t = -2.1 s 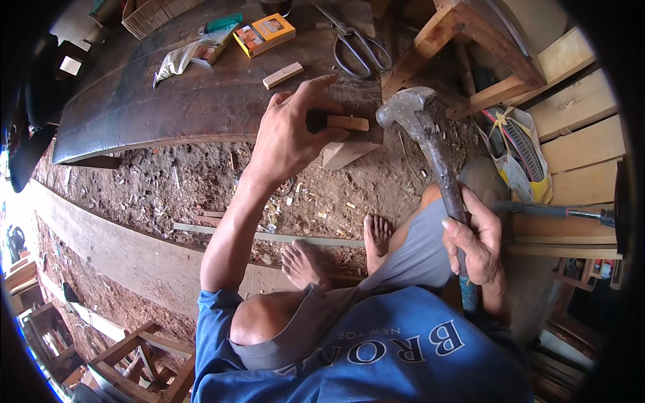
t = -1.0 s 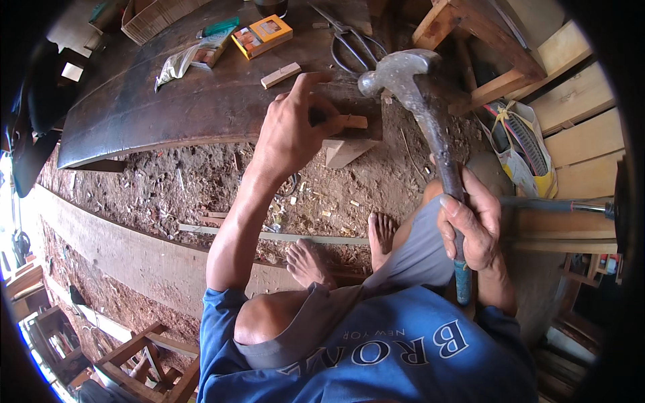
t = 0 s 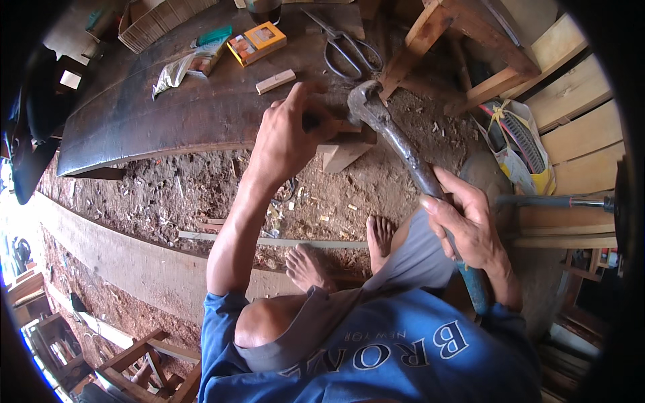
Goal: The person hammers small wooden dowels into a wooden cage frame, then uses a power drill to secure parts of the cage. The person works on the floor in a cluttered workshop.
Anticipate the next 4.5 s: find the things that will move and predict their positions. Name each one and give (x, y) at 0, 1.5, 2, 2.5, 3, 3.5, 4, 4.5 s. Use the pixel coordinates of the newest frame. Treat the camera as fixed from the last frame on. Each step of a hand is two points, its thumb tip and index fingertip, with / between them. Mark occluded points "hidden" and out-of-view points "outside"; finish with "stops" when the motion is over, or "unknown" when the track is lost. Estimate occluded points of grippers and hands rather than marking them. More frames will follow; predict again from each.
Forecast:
claw hammer with teal grip: (418, 169) (471, 164) (470, 160) (433, 153) (445, 145) (456, 144) (431, 157) (436, 151)
small wooden block: (344, 126) (337, 105) (336, 106) (346, 121) (345, 122) (311, 79) (345, 121) (345, 122)
left hand: (329, 126)/(322, 93) (327, 117)/(319, 116) (328, 113)/(317, 96) (339, 131)/(326, 122) (339, 130)/(325, 119) (296, 89)/(313, 97) (337, 126)/(326, 113) (338, 125)/(325, 114)
right hand: (426, 197)/(413, 176) (472, 206)/(459, 168) (472, 201)/(460, 163) (443, 189)/(428, 159) (450, 190)/(435, 156) (466, 177)/(446, 141) (440, 190)/(429, 161) (446, 192)/(432, 162)

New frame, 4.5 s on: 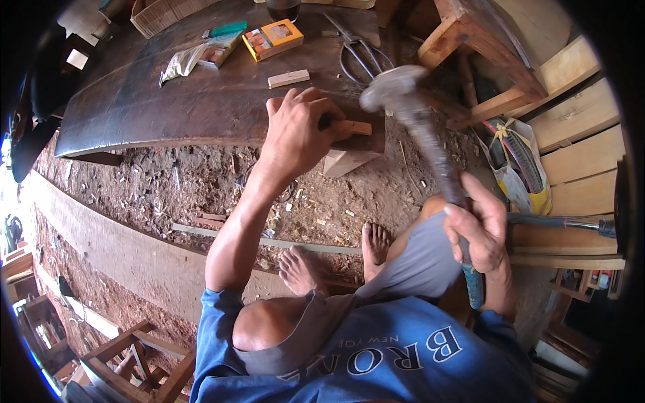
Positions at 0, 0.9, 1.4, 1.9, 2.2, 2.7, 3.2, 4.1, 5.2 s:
claw hammer with teal grip: (443, 166) (484, 131) (443, 200) (121, 219) (64, 222) (34, 224) (20, 200) hidden hidden
small wooden block: (354, 128) (281, 153) (227, 176) (116, 399) hidden (43, 324) hidden hidden hidden
left hand: (347, 131)/(334, 119) (301, 81)/(299, 69) (229, 176)/(219, 185) outside/(126, 400) unknown
right hand: (450, 207)/(438, 176) (477, 204)/(459, 161) (464, 250)/(460, 232) (384, 310)/(404, 289) (139, 251)/(163, 238) (36, 233)/(36, 231) (23, 206)/(24, 203) unknown

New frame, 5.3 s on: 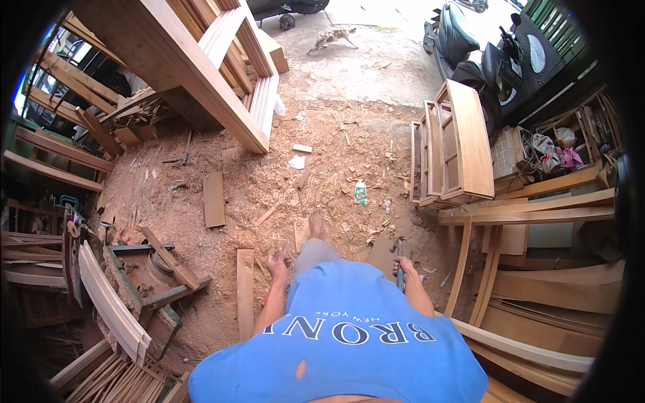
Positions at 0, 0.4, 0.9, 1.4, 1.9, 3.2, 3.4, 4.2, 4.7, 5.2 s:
claw hammer with teal grip: (400, 264) (402, 233) (403, 197) (403, 165) (379, 157) (396, 164) (398, 163) (422, 156) (421, 146) (440, 146)
small wooden block: (282, 252) (286, 136) (356, 95) (387, 72) (387, 79) (443, 108) (456, 128) (461, 132) stops
left hand: (279, 247)/(280, 250) (283, 132)/(283, 137) (358, 94)/(354, 97) (388, 71)/(385, 72) (388, 78)/(384, 78) (443, 107)/(445, 102) (456, 126)/(458, 123) (461, 129)/(462, 127) stops
right hand: (391, 264)/(392, 266) (382, 240)/(383, 242) (390, 202)/(390, 204) (397, 162)/(397, 163) (378, 155)/(377, 156) (390, 157)/(391, 159) (394, 157)/(396, 159) (413, 149)/(415, 152) (413, 141)/(417, 144) (430, 139)/(435, 143)

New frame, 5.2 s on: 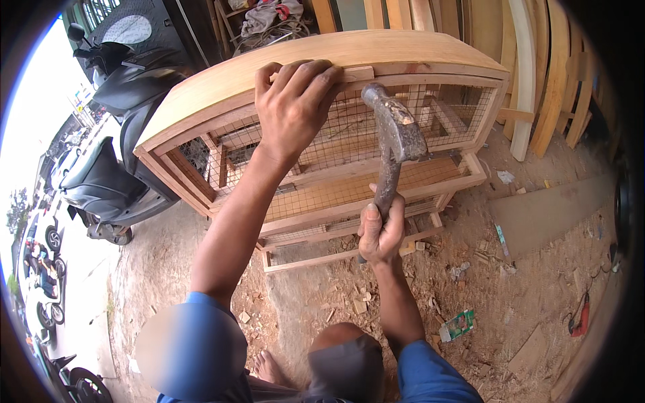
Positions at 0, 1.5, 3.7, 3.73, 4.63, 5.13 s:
claw hammer with teal grip: (390, 166) (460, 255) (237, 159) (240, 156) (263, 121) (245, 183)
small wooden block: (354, 75) hidden (333, 86) (332, 86) (339, 98) (339, 101)
left hand: (339, 84)/(339, 70) (271, 100)/(273, 69) (360, 90)/(358, 89) (360, 90)/(358, 88) (365, 103)/(367, 97) (365, 104)/(367, 101)
right hand: (371, 206)/(371, 190) (432, 291)/(420, 293) (205, 129)/(214, 127) (209, 127)/(218, 128) (229, 93)/(229, 105) (212, 141)/(213, 135)

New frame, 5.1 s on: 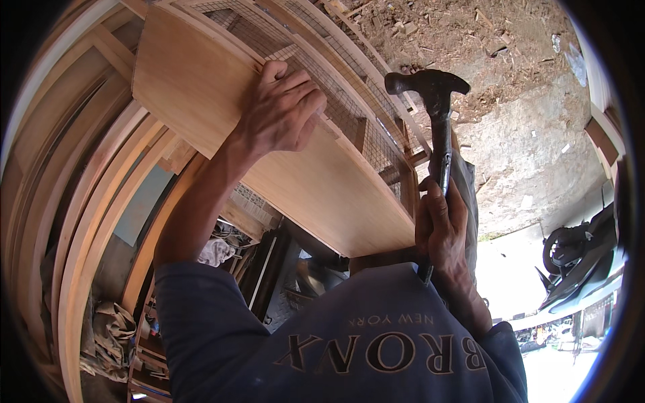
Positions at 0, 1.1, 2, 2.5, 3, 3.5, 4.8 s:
claw hammer with teal grip: (440, 156) (443, 160) (413, 148) (424, 163) (416, 143) (414, 144) (401, 159)
small wooden block: (329, 127) (328, 130) (342, 121) (345, 115) (344, 116) (344, 117) (336, 117)
left hand: (315, 107)/(311, 107) (318, 97)/(310, 100) (323, 112)/(316, 114) (325, 107)/(318, 105) (326, 110)/(320, 108) (327, 112)/(318, 110) (314, 112)/(316, 106)
right hand: (432, 187)/(418, 191) (436, 192)/(426, 198) (417, 176)/(427, 169) (420, 180)/(427, 168) (420, 169)/(427, 160) (415, 166)/(425, 155) (405, 180)/(400, 184)

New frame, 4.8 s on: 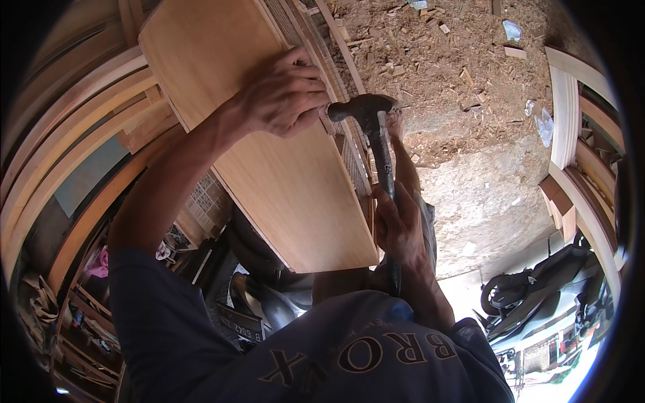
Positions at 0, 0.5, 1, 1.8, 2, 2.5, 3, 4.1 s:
claw hammer with teal grip: (383, 169) (391, 172) (405, 177) (395, 170) (383, 165) (379, 166) (384, 167) (413, 179)
left hand: (310, 109)/(313, 104) (316, 110)/(315, 106) (219, 112)/(201, 95) (338, 129)/(322, 91) (342, 131)/(322, 94) (330, 135)/(314, 99) (338, 132)/(319, 92) (329, 129)/(319, 93)
right hand: (385, 188)/(376, 194) (383, 192)/(372, 203) (398, 196)/(388, 203) (389, 192)/(389, 190) (384, 185)/(387, 183) (376, 182)/(390, 152) (379, 185)/(391, 152) (424, 178)/(404, 193)

